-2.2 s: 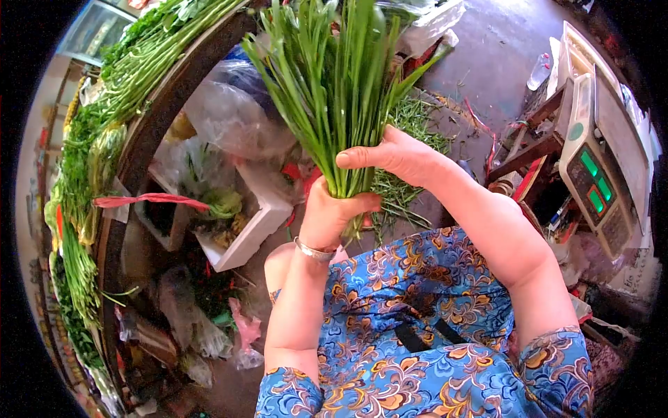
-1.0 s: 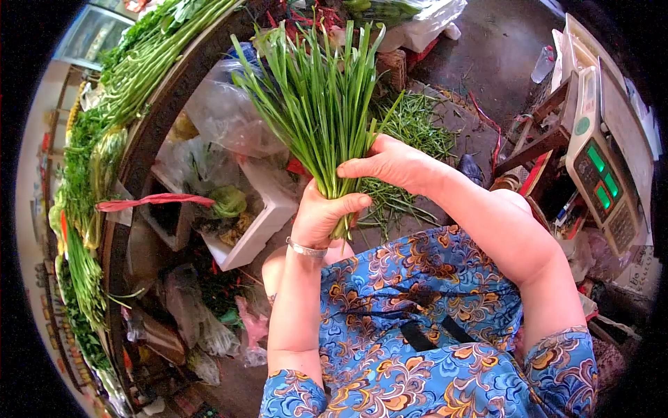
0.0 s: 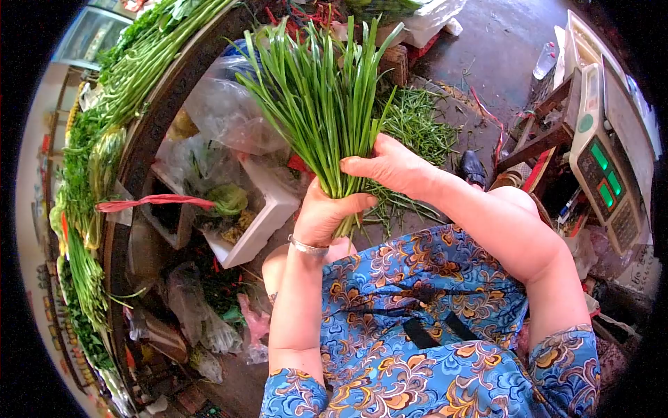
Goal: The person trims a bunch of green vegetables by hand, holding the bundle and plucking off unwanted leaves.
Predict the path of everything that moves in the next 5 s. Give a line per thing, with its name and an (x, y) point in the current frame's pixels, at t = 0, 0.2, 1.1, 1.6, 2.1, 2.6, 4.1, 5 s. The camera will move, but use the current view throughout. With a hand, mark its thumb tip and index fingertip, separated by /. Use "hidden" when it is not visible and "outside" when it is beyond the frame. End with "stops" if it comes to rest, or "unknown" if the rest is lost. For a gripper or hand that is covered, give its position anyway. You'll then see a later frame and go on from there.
bunch of green garlic chives: (326, 115) (323, 114) (338, 122) (357, 124) (349, 124) (347, 122) (351, 124) (354, 121)
left hand: (372, 197)/(360, 164) (366, 199)/(362, 175) (373, 199)/(365, 186) (385, 206)/(378, 192) stops
right hand: (341, 166)/(330, 153) (339, 168)/(332, 159) (366, 124)/(358, 112) (376, 116)/(376, 106) (371, 123)/(373, 114) (370, 127)/(365, 123) (374, 150)/(372, 130) (378, 139)/(382, 134)

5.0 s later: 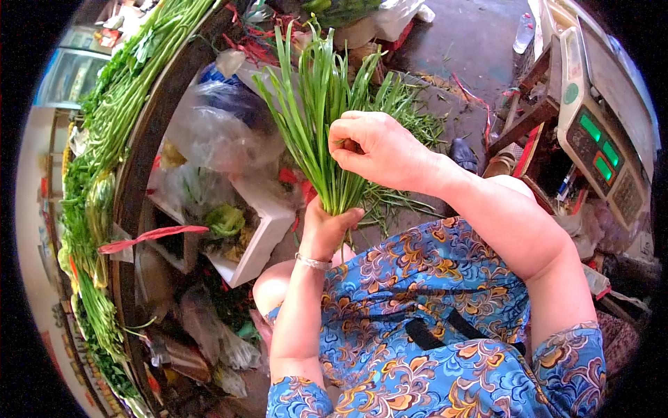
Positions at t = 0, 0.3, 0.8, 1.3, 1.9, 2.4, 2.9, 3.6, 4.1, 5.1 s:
bunch of green garlic chives: (322, 134) (326, 131) (355, 134) (364, 137) (369, 144) (367, 143) (368, 141) (376, 141) (372, 141) (375, 162)
left hand: (362, 210)/(353, 199) (361, 212)/(353, 198) (364, 218)/(358, 198) (366, 221)/(362, 199) (364, 219)/(361, 201) (360, 217)/(356, 199) (358, 216)/(354, 197) (349, 214)/(342, 196) (343, 211)/(331, 202) (343, 214)/(333, 204)
right hand: (340, 152)/(344, 145) (345, 141)/(351, 136) (381, 71)/(374, 54) (399, 65)/(399, 64) (374, 90)/(377, 71) (385, 103)/(385, 94) (399, 82)/(396, 76) (436, 58)/(417, 36) (439, 51)/(429, 45) (386, 139)/(385, 135)

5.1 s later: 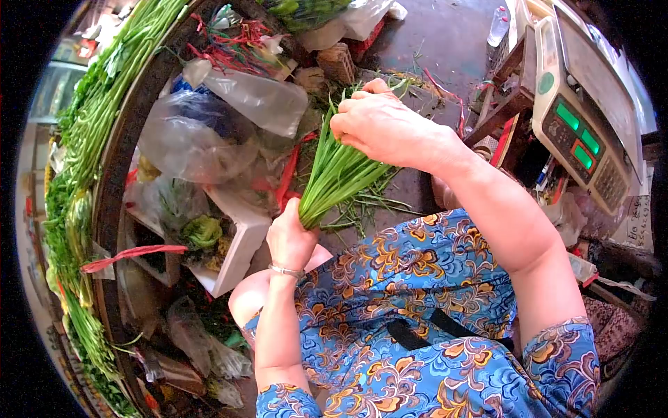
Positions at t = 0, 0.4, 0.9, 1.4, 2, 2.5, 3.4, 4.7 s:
bunch of green garlic chives: (342, 165) (343, 165) (344, 161) (341, 163) (347, 151) (355, 147) (350, 165) (287, 137)
left hand: (313, 220)/(303, 210) (315, 219)/(303, 210) (317, 219)/(305, 207) (317, 216)/(307, 206) (319, 216)/(305, 210) (318, 215)/(307, 207) (328, 217)/(316, 204) (336, 193)/(336, 185)
right hand: (348, 141)/(348, 138) (350, 143)/(354, 139) (338, 108)/(340, 102) (325, 138)/(326, 131) (323, 177)/(325, 170) (321, 203)/(322, 193) (311, 118)/(317, 111) (290, 114)/(291, 125)

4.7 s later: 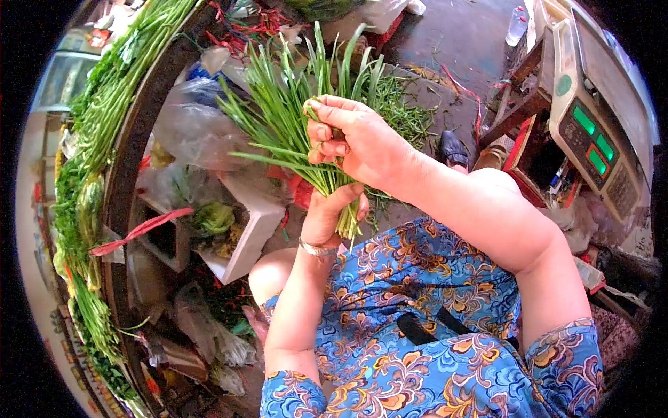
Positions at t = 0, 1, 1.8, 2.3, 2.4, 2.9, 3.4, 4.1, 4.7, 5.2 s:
bunch of green garlic chives: (308, 125) (312, 119) (329, 135) (328, 139) (329, 141) (330, 147) (327, 147) (327, 149) (318, 136) (320, 137)
left hand: (356, 182)/(355, 175) (356, 190)/(358, 174) (365, 214)/(363, 185) (362, 214)/(362, 183) (361, 216)/(360, 184) (360, 225)/(364, 189) (351, 224)/(355, 187) (360, 228)/(363, 200) (360, 211)/(358, 194) (358, 208)/(353, 189)
right hand: (314, 101)/(314, 112) (295, 118)/(297, 132) (351, 58)/(342, 54) (357, 109)/(345, 108) (355, 109)/(345, 110) (346, 122)/(327, 113) (348, 115)/(331, 107) (338, 121)/(339, 110) (336, 131)/(337, 124) (334, 141)/(335, 136)

